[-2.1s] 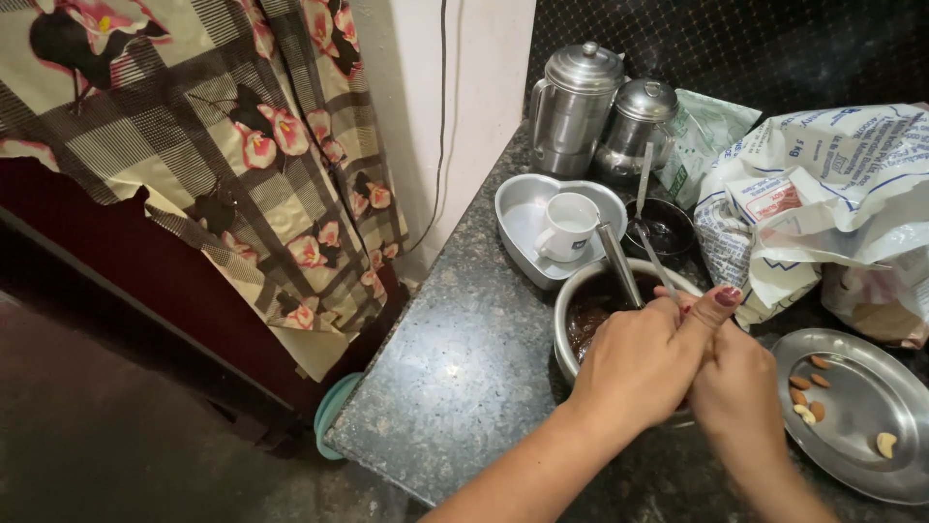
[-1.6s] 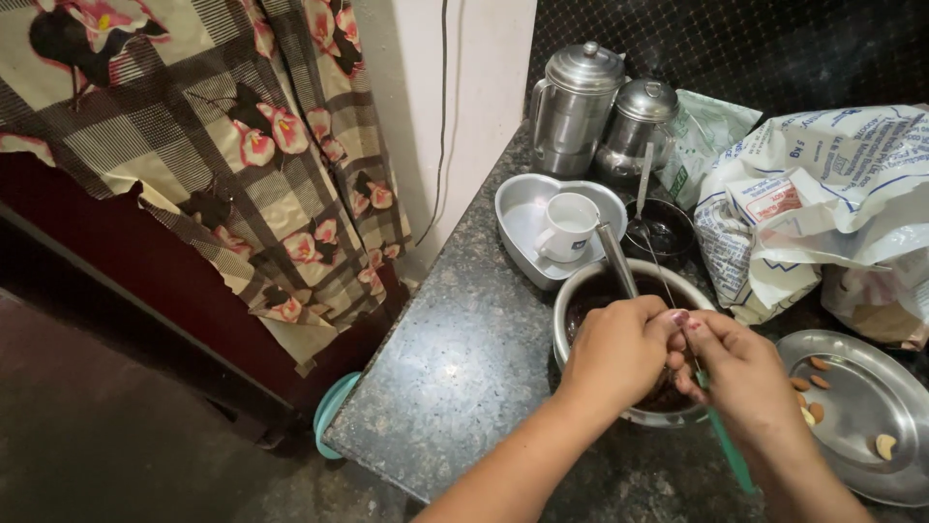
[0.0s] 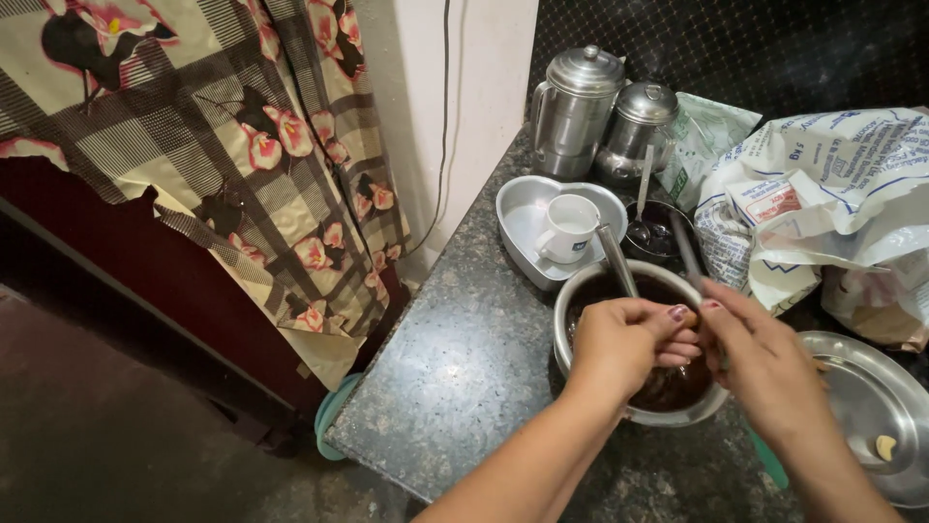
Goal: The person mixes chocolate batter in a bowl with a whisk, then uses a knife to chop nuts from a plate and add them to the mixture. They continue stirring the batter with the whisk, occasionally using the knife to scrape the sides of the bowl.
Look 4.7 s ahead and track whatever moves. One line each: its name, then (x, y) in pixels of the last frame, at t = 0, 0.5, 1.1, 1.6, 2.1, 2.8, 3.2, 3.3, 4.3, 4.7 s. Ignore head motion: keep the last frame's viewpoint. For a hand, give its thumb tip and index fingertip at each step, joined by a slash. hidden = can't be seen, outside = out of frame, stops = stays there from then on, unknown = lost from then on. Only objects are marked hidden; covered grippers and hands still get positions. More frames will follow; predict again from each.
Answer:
green-handled knife: (717, 328) (693, 352) (691, 335) stops
left hand: (677, 309)/(688, 321) (676, 315)/(669, 325) (676, 312)/(667, 320) (683, 305)/(685, 304) (683, 305)/(690, 304) (682, 313)/(687, 291) (683, 315)/(688, 294) (682, 312)/(688, 299) (689, 311)/(692, 309) (701, 315)/(690, 318)
right hand: (713, 309)/(697, 287) (701, 310)/(659, 299) (698, 306)/(674, 281) (706, 309)/(674, 287) (707, 306)/(689, 276) (709, 311)/(677, 288) (714, 314)/(680, 295) (711, 312)/(676, 289) (713, 310)/(680, 290) (725, 315)/(683, 306)

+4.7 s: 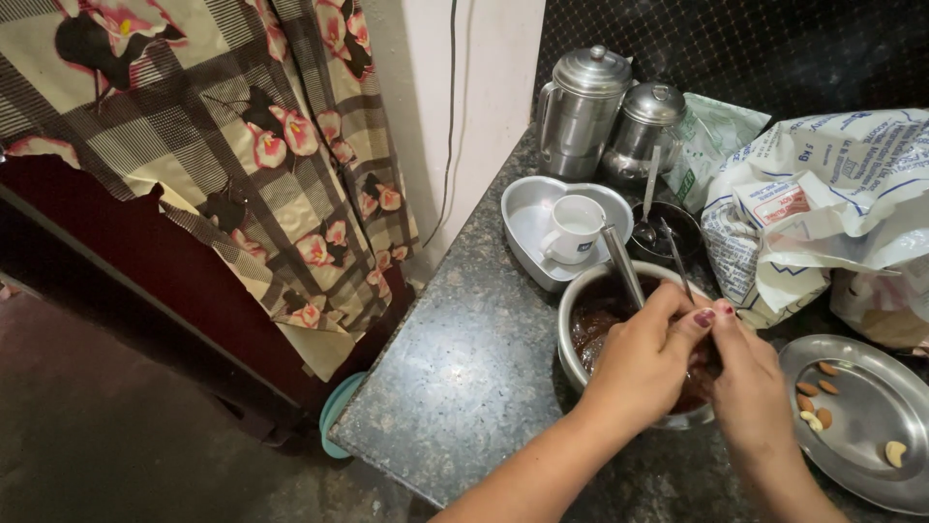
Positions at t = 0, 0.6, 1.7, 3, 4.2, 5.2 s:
left hand: (705, 313)/(694, 317) (700, 316)/(689, 321) (692, 315)/(689, 327) (691, 315)/(682, 337) (669, 315)/(682, 321) (666, 317)/(677, 319)
right hand: (730, 315)/(688, 306) (726, 312)/(677, 310) (716, 318)/(680, 300) (709, 315)/(672, 320) (696, 315)/(689, 288) (690, 316)/(683, 289)

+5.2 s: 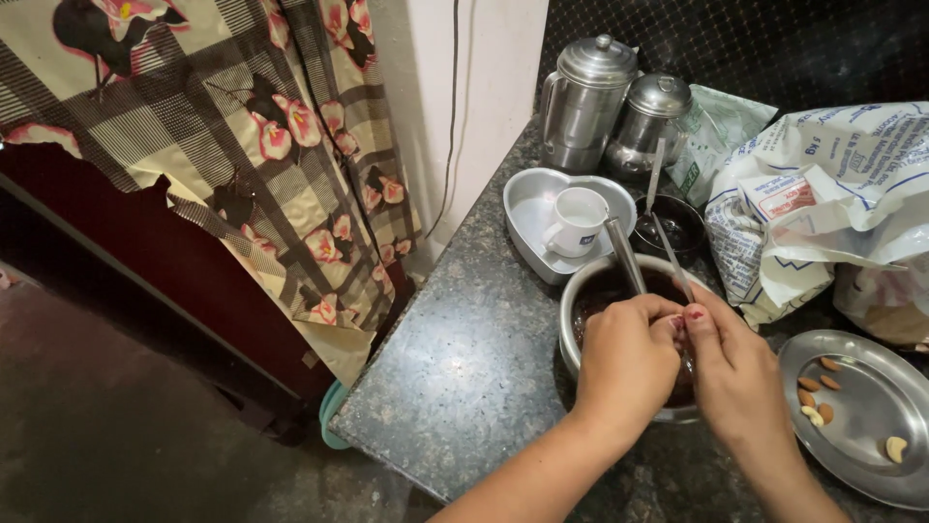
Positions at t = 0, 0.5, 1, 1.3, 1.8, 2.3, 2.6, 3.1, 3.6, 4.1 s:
green-handled knife: (703, 323) (705, 322) (700, 325) (701, 352) (701, 354) (694, 340) (707, 295) (707, 295) (698, 300) (701, 308)
left hand: (674, 312)/(685, 314) (680, 313)/(683, 318) (680, 313)/(678, 324) (683, 309)/(674, 322) (648, 311)/(650, 304) (620, 311)/(629, 310) (620, 294)/(628, 292) (636, 290)/(640, 287) (644, 281)/(649, 280) (650, 281)/(654, 276)
right hand: (697, 311)/(691, 284) (697, 306)/(692, 274) (692, 309)/(693, 289) (695, 323)/(659, 311) (698, 330)/(658, 318) (673, 322)/(642, 309) (674, 279)/(653, 269) (654, 294)/(652, 281) (669, 280)/(653, 263) (650, 307)/(659, 233)

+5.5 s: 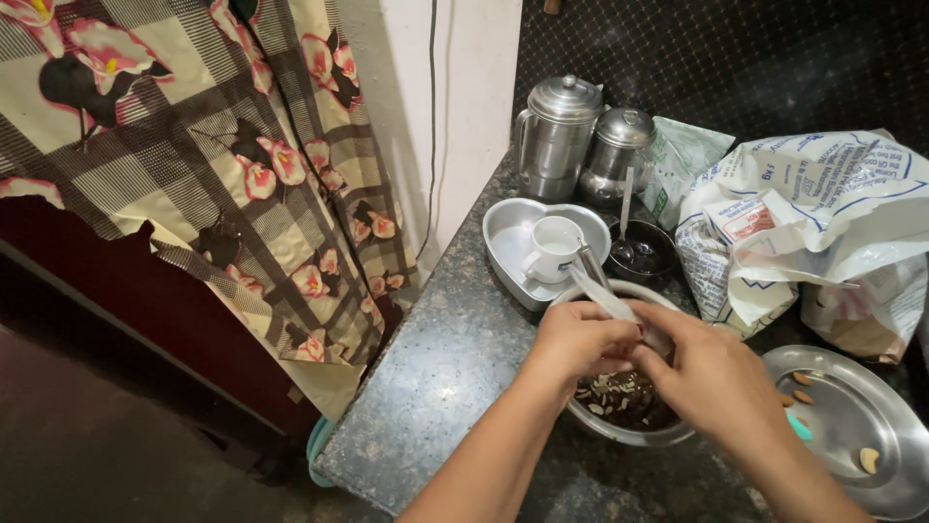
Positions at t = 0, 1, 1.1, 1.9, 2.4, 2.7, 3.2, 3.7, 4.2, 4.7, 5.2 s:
green-handled knife: (671, 349) (785, 371) (792, 391) (775, 389) (758, 388) stops
steel whisk: (598, 282) (598, 282) (598, 282) (616, 309) (660, 338) (614, 328) (606, 291) (648, 309) (666, 362) (609, 383) (593, 310)
left hand: (633, 328)/(635, 326) (612, 320)/(612, 293) (615, 313)/(598, 283) (561, 283)/(558, 293) (567, 282)/(562, 291) (567, 282)/(562, 292) (568, 279)/(563, 289) (568, 277)/(563, 287) (568, 279)/(565, 293) stops
right hand: (629, 350)/(634, 302) (760, 368)/(774, 365) (763, 375)/(772, 365) (584, 264)/(594, 239) (707, 280)/(711, 329) (635, 259)/(645, 302) (659, 228)/(661, 269) (697, 246)/(708, 285) (723, 322)/(732, 362) (660, 350)/(669, 390) (619, 245)/(631, 281)

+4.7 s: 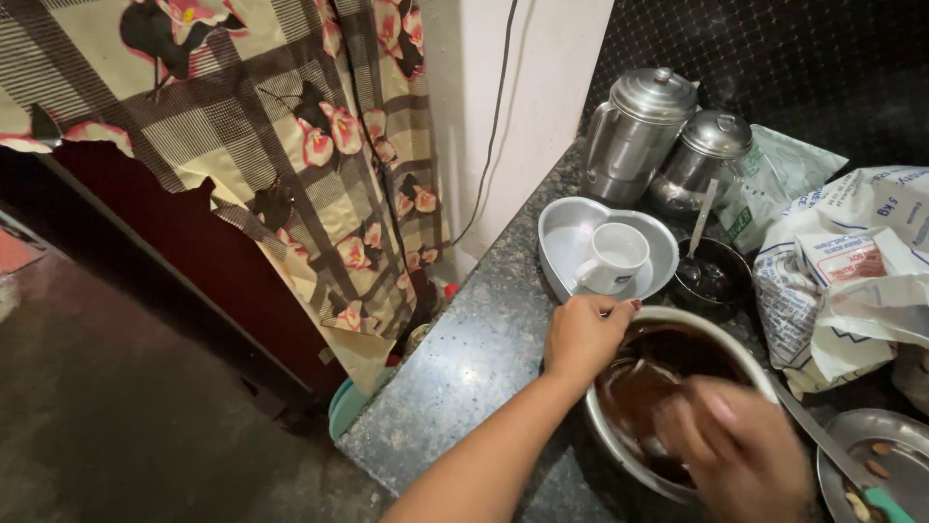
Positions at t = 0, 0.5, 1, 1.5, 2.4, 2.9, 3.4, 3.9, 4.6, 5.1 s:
steel whisk: (676, 439) (669, 350) (725, 346) (710, 444) (742, 358) (741, 429) (673, 411) (703, 327) (738, 350) (728, 432)
right hand: (737, 405)/(739, 452) (704, 273)/(710, 316) (794, 275)/(798, 323) (756, 428)/(773, 468) (787, 303)/(781, 342) (811, 408)/(818, 454) (687, 408)/(700, 445) (738, 258)/(737, 298) (762, 294)/(760, 337) (780, 423)/(781, 468)

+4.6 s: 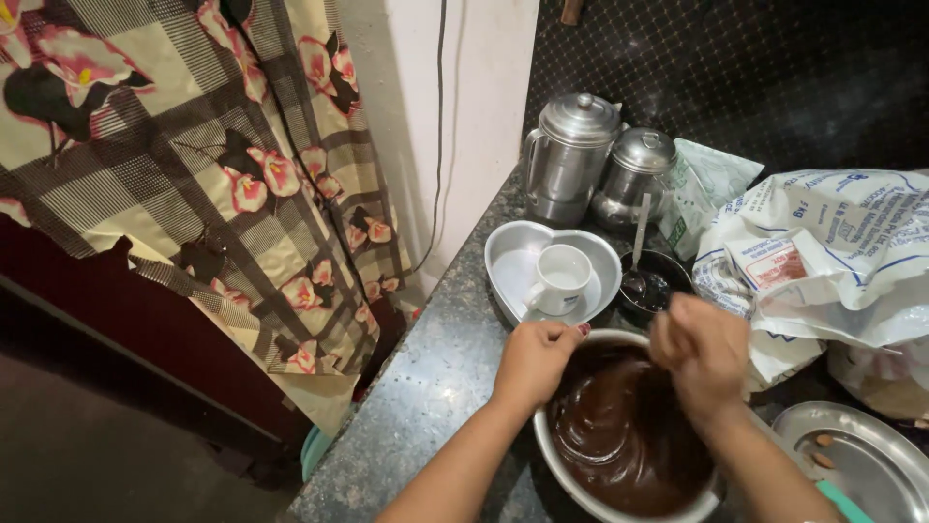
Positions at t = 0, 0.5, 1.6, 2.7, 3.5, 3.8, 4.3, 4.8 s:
steel whisk: (665, 378) (669, 460) (620, 411) (645, 362) (609, 390) (686, 446) (605, 453) (614, 372)
left hand: (585, 325)/(565, 353) (584, 326)/(575, 344) (587, 327)/(581, 342) (586, 328)/(580, 344) (584, 329)/(580, 347) (587, 328)/(581, 348) (585, 327)/(573, 351) (584, 330)/(581, 347)
right hand: (689, 312)/(694, 353) (721, 438)/(729, 482) (644, 343)/(656, 391) (683, 288)/(684, 336) (624, 326)/(637, 371) (739, 411)/(753, 463) (611, 456)/(614, 480) (637, 294)/(649, 338)

